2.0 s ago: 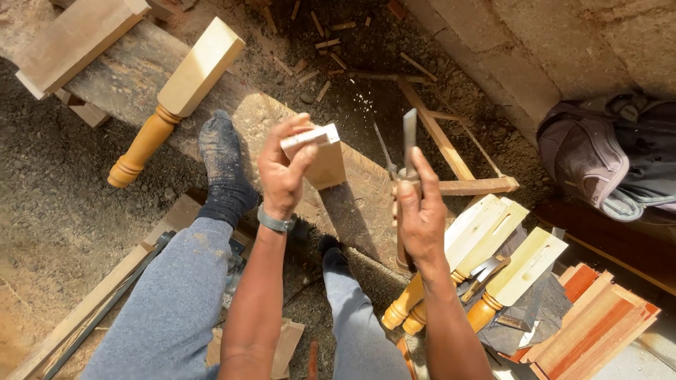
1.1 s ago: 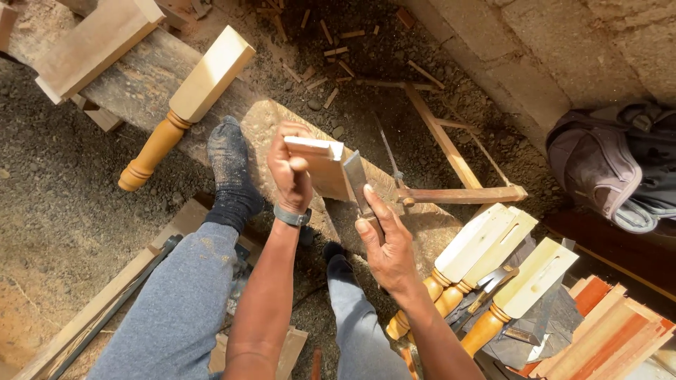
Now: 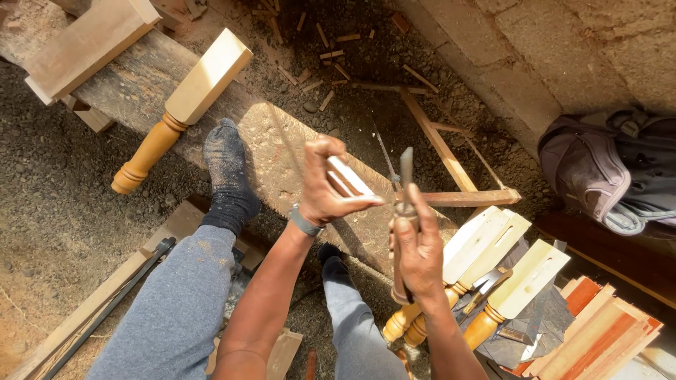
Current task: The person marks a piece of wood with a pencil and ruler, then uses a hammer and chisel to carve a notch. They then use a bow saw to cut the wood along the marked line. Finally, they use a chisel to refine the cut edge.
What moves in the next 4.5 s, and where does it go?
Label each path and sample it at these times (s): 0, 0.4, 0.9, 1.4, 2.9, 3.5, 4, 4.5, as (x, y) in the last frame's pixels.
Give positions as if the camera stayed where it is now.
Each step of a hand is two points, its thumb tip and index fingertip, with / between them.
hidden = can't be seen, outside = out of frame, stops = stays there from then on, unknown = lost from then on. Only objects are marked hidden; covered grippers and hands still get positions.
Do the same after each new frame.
flat wooden board with tenon ends: (348, 183) (307, 170) (308, 156) (310, 159) (300, 168) stops
wood-handled chisel: (406, 211) (406, 210) (330, 207) (330, 206) (354, 204) (352, 206) (351, 208) (347, 210)
left hand: (380, 202)/(340, 154) (305, 148)/(316, 113) (330, 175)/(303, 130) (333, 172)/(308, 143) (317, 166)/(305, 147) (335, 174)/(306, 148) (333, 176)/(303, 149) (328, 176)/(298, 156)
right hand: (404, 222)/(415, 188) (404, 217)/(420, 184) (326, 220)/(330, 186) (331, 220)/(332, 187) (354, 218)/(353, 182) (351, 218)/(347, 183) (350, 217)/(346, 182) (344, 221)/(341, 185)

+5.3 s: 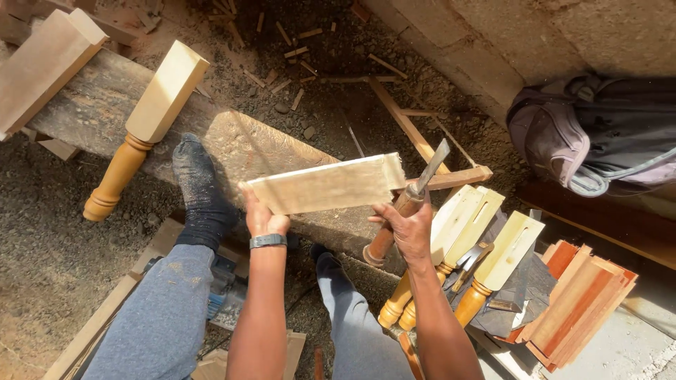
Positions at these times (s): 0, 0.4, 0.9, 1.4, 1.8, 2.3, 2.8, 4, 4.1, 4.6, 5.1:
flat wooden board with tenon ends: (324, 185) (343, 179) (285, 157) (290, 159) (290, 157) (292, 165) (292, 170) (281, 171) (281, 174) (281, 186) (282, 178)
wood-handled chisel: (413, 194) (392, 182) (339, 199) (330, 202) (326, 203) (329, 210) (327, 209) (311, 202) (312, 200) (314, 200) (353, 209)
left hand: (240, 184)/(259, 182) (307, 190)/(301, 156) (286, 181)/(275, 115) (320, 179)/(287, 126) (316, 176)/(289, 128) (317, 197)/(291, 143) (314, 189)/(290, 147) (298, 185)/(279, 150) (300, 182)/(282, 153) (305, 173)/(287, 164) (284, 163)/(275, 158)
right hand: (378, 204)/(401, 187) (354, 184)/(381, 174) (334, 207)/(343, 168) (325, 211)/(326, 175) (321, 211)/(322, 175) (328, 221)/(323, 185) (323, 219)/(322, 183) (308, 215)/(308, 180) (309, 213)/(310, 177) (309, 209)/(310, 175) (348, 209)/(356, 172)

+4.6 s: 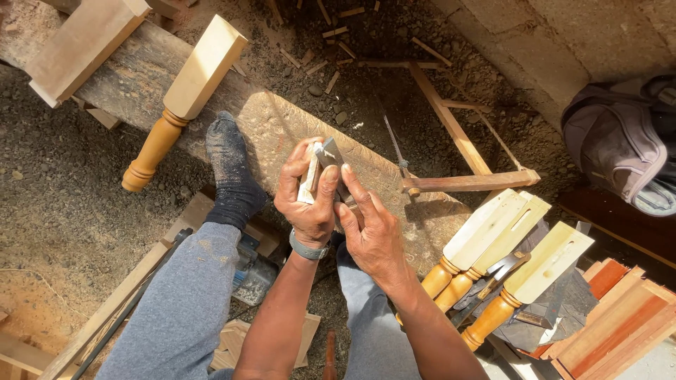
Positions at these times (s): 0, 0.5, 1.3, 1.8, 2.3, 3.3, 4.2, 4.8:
flat wooden board with tenon ends: (312, 177) (313, 169) (295, 158) (298, 158) (296, 160) (293, 156) (290, 147) (297, 143)
wood-handled chisel: (344, 194) (385, 208) (344, 193) (347, 192) (345, 195) (370, 210) (326, 207) (328, 201)
left hand: (338, 165)/(320, 154) (317, 153)/(308, 148) (332, 163)/(303, 139) (333, 162)/(305, 139) (333, 163)/(307, 141) (290, 171)/(285, 117) (305, 197)/(288, 121) (322, 190)/(293, 115)
right hand: (338, 204)/(342, 168) (379, 208)/(392, 169) (340, 202)/(339, 165) (342, 203)/(341, 166) (341, 204)/(341, 167) (362, 219)/(372, 184) (327, 215)/(323, 181) (330, 211)/(329, 175)

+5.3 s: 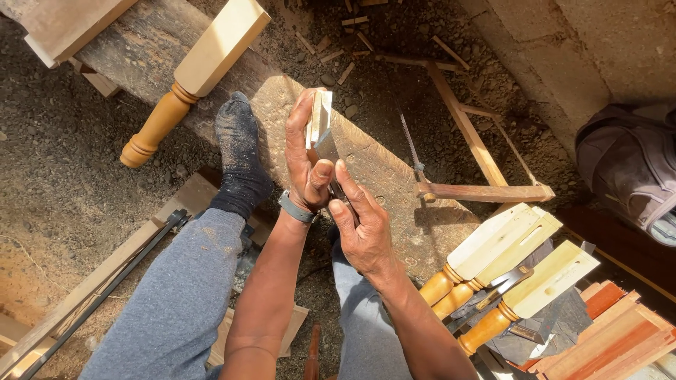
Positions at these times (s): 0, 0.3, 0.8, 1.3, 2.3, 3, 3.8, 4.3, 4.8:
flat wooden board with tenon ends: (319, 125) (305, 134) (308, 131) (310, 144) (315, 149) (289, 150) (315, 147) (324, 143) (288, 157)
wood-handled chisel: (339, 190) (332, 189) (332, 198) (340, 194) (365, 185) (340, 197) (396, 227) (537, 325) (551, 307)
left hand: (326, 172)/(310, 99) (314, 172)/(302, 111) (320, 185)/(303, 108) (323, 175)/(309, 118) (317, 142)/(310, 127) (317, 165)/(292, 133) (309, 103)/(290, 105) (347, 89)/(321, 104) (232, 76)/(222, 103)
right hand: (335, 201)/(338, 162) (325, 200)/(326, 161) (331, 210)/(330, 173) (332, 203)/(333, 163) (365, 193)/(370, 157) (340, 204)/(340, 166) (407, 238)/(420, 210) (558, 354)/(559, 361) (557, 338)/(576, 342)

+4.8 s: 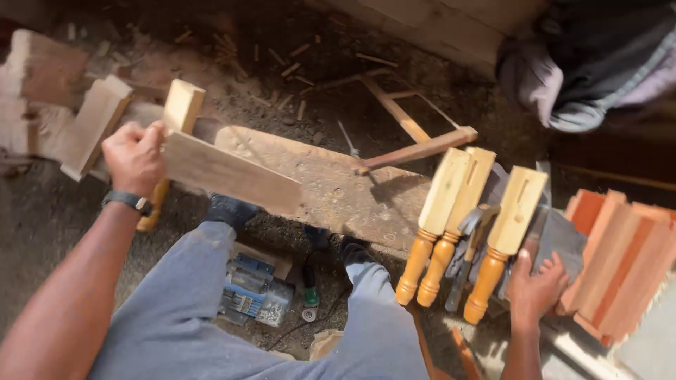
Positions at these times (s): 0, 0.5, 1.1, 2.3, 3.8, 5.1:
flat wooden board with tenon ends: (224, 171) (306, 210) (347, 225) (178, 205) (302, 166) (261, 169)
turned wooden table leg: (505, 239) (505, 239) (506, 237) (303, 209) (311, 175) (308, 175)
left hand: (160, 128)/(159, 147) (269, 161)/(264, 173) (305, 173)/(307, 187) (39, 265)/(110, 238) (322, 189)/(276, 176) (317, 189)/(281, 169)
right hand: (520, 251)/(545, 250) (343, 226)/(354, 205) (505, 233)/(540, 228) (289, 200)/(314, 182) (315, 162)/(315, 139) (253, 165)/(264, 143)

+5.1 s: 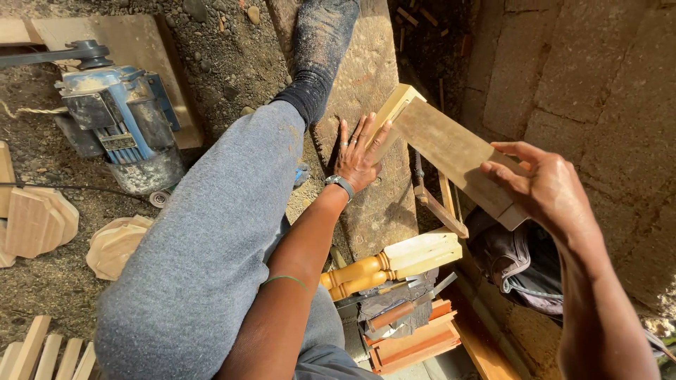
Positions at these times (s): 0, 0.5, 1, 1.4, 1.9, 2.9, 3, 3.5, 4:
flat wooden board with tenon ends: (462, 161) (456, 154) (438, 146) (478, 151) (413, 112) (462, 148) (457, 152) (462, 144) (458, 136)
turned wooden table leg: (378, 142) (379, 143) (381, 149) (431, 202) (396, 187) (401, 223) (394, 224) (386, 221) (382, 215)
claw hammer: (380, 291) (380, 291) (380, 291) (380, 291) (380, 291) (514, 295) (536, 293) (555, 256) (562, 256)
left hand: (373, 161)/(388, 124) (375, 160)/(383, 125) (383, 162)/(379, 116) (473, 160)/(474, 133) (400, 122)/(402, 113) (461, 162)/(490, 113) (458, 160)/(490, 114) (454, 161)/(485, 112) (452, 156)/(477, 107)
right hand: (484, 167)/(491, 150) (485, 150)/(495, 142) (469, 124)/(465, 109) (543, 126)/(582, 98) (390, 310)/(390, 306) (500, 319)/(481, 310) (530, 314)/(509, 307) (540, 277)/(531, 280) (546, 281)/(542, 290)

